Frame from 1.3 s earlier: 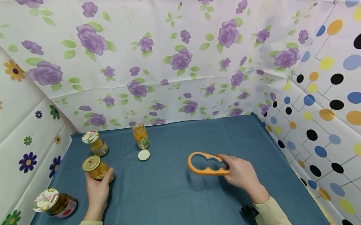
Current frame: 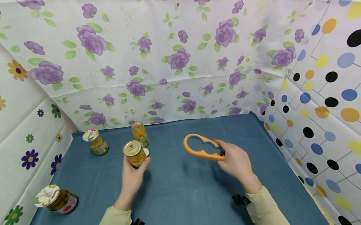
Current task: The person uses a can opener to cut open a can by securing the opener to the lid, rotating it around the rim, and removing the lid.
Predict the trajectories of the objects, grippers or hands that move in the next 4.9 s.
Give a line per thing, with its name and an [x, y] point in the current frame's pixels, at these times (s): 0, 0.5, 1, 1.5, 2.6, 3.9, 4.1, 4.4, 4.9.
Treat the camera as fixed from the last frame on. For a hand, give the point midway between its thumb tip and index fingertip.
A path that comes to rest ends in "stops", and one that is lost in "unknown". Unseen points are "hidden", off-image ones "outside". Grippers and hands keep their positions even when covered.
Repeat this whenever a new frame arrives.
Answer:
orange jar opener: [204, 148] [189, 143] [167, 154] [165, 156] [164, 156] [167, 165] stops
slim glass jar of yellow fruit: [136, 156] [159, 160] [167, 165] [169, 168] [165, 168] [168, 176] stops
gold jar lid with white underside: [132, 148] [157, 150] [167, 154] [170, 156] [166, 156] [170, 165] stops
left hand: [141, 152] [164, 155] [172, 161] [174, 162] [172, 162] [174, 173] stops
right hand: [213, 148] [197, 145] [179, 151] [175, 155] [176, 155] [179, 161] stops

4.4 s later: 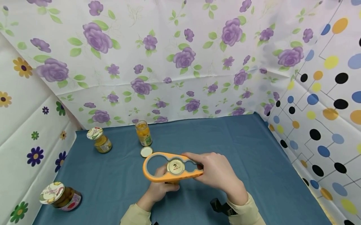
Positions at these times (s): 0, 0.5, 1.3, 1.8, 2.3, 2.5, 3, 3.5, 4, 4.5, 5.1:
orange jar opener: [173, 167] [173, 167] [176, 160] [181, 151] [187, 145] [190, 144] [195, 141] [198, 141] stops
slim glass jar of yellow fruit: [173, 178] [172, 177] [172, 174] [172, 172] [170, 170] [168, 167] [168, 155] [168, 137] [170, 130] stops
gold jar lid with white underside: [176, 167] [176, 167] [179, 161] [184, 152] [189, 147] [192, 144] [197, 142] [200, 141] stops
left hand: [180, 173] [180, 172] [177, 172] [177, 172] [175, 170] [174, 168] [174, 154] [172, 136] [174, 130] stops
right hand: [185, 162] [184, 162] [188, 158] [193, 152] [197, 148] [199, 147] [204, 146] [207, 145] stops

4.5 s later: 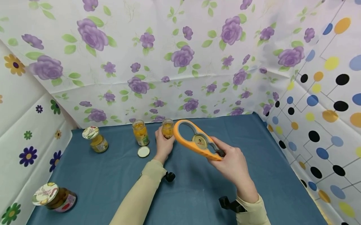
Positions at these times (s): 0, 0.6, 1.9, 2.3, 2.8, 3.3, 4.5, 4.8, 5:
orange jar opener: [197, 141] [198, 141] [196, 141] [194, 143] [183, 154] [182, 157] [181, 159] stops
gold jar lid with white underside: [200, 142] [200, 142] [199, 142] [196, 144] [186, 155] [185, 158] [184, 160] stops
left hand: [171, 129] [170, 129] [164, 133] [163, 136] [176, 147] [180, 150] stops
right hand: [206, 146] [206, 146] [205, 146] [203, 148] [193, 152] [191, 154] stops

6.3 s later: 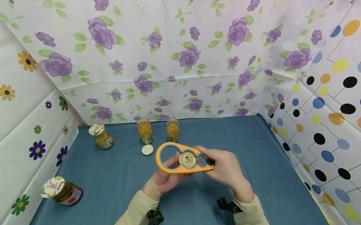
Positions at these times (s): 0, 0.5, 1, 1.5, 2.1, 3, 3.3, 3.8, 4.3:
orange jar opener: [184, 159] [188, 154] [199, 140] [199, 139] [198, 140] stops
gold jar lid with white underside: [188, 160] [187, 156] [182, 153] [174, 149] stops
left hand: [185, 151] [185, 151] [182, 148] [176, 146] [176, 147] [175, 149] [175, 149] [174, 148] [164, 145]
right hand: [193, 155] [198, 150] [208, 142] [208, 142] [207, 144] stops

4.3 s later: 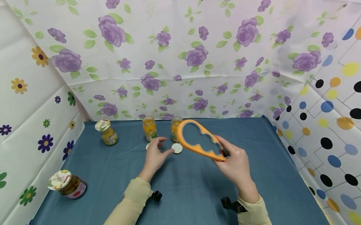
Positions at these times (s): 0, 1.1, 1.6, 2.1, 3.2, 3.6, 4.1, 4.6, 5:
orange jar opener: [201, 141] [210, 147] [210, 148] [209, 149] [211, 149] [211, 149] [207, 146] [206, 145] [202, 143]
small yellow jar with patterned white lid: [107, 133] [107, 133] [106, 132] [106, 130] [106, 130] [105, 131] [114, 128] [140, 139] [158, 144]
left hand: [168, 143] [107, 134] [108, 131] [108, 128] [110, 130] [109, 130] [120, 127] [144, 137] [162, 142]
right hand: [210, 145] [219, 149] [219, 151] [218, 152] [220, 152] [220, 152] [217, 149] [215, 147] [211, 145]

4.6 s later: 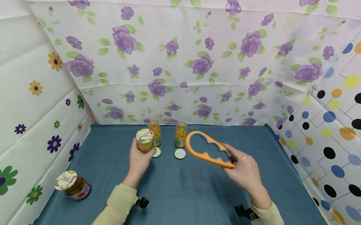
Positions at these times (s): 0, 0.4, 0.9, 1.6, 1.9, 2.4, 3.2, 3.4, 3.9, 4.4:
orange jar opener: [210, 150] [206, 148] [194, 148] [190, 149] [189, 149] [189, 152] [186, 153] [187, 152] [188, 154] [189, 156]
small yellow jar with patterned white lid: [145, 142] [163, 148] [182, 154] [189, 157] [186, 158] [187, 159] [186, 158] [187, 158] [189, 160] [190, 163]
left hand: [149, 141] [166, 146] [184, 152] [190, 154] [188, 156] [188, 158] [189, 155] [188, 157] [190, 160] [192, 163]
right hand: [219, 152] [215, 150] [206, 148] [201, 149] [198, 151] [197, 154] [194, 159] [194, 159] [196, 155] [198, 155]

